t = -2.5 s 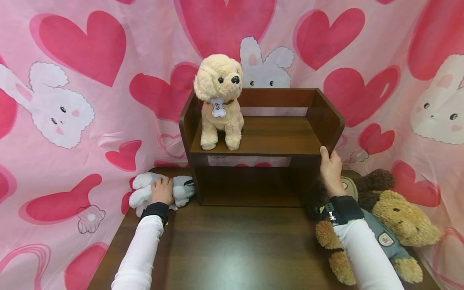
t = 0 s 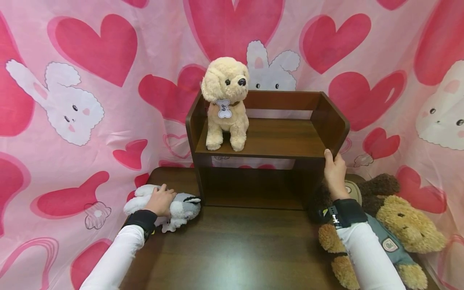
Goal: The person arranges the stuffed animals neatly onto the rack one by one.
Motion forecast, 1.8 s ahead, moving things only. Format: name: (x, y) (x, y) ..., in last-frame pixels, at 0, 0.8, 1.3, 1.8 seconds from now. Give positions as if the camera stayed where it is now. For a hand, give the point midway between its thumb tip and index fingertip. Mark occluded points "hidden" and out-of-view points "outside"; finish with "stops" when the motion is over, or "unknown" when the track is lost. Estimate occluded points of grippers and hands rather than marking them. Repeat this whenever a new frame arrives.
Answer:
gray and white husky plush: (165, 206) (169, 209) (173, 211) (176, 211)
left hand: (172, 209) (175, 210) (177, 211) (181, 212)

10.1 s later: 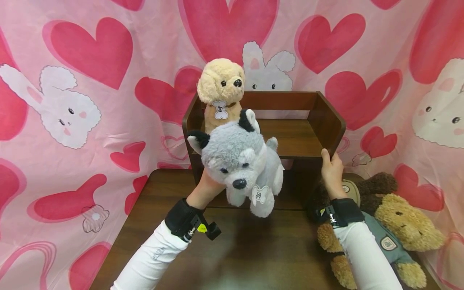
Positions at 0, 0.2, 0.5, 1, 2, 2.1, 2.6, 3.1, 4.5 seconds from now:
gray and white husky plush: hidden hidden (251, 157) (257, 148) (268, 135) (269, 132) (275, 123) (282, 114) (293, 106)

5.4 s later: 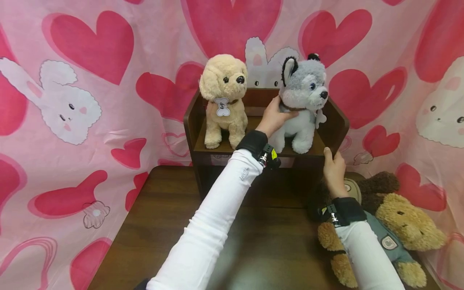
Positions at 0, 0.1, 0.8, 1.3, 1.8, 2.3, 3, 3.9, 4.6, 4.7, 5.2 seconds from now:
left hand: (293, 100) (290, 100) (288, 101) (280, 115) (271, 135) (269, 147) (263, 164) (251, 177) (237, 185) (236, 185) (228, 187)

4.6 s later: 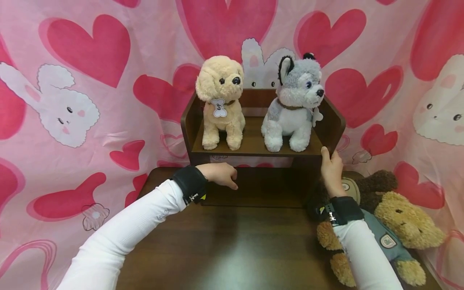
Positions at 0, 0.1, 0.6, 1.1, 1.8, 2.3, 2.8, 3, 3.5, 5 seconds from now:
left hand: (235, 186) (234, 186) (226, 188) (216, 186) (203, 185) (196, 181) (191, 176) (189, 172) (186, 160) (185, 131)

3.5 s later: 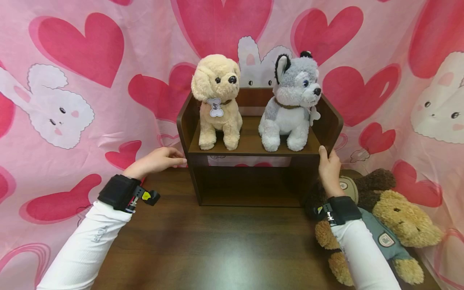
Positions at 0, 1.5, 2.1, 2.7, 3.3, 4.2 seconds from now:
left hand: (183, 160) (181, 131) (183, 132) (191, 131) stops

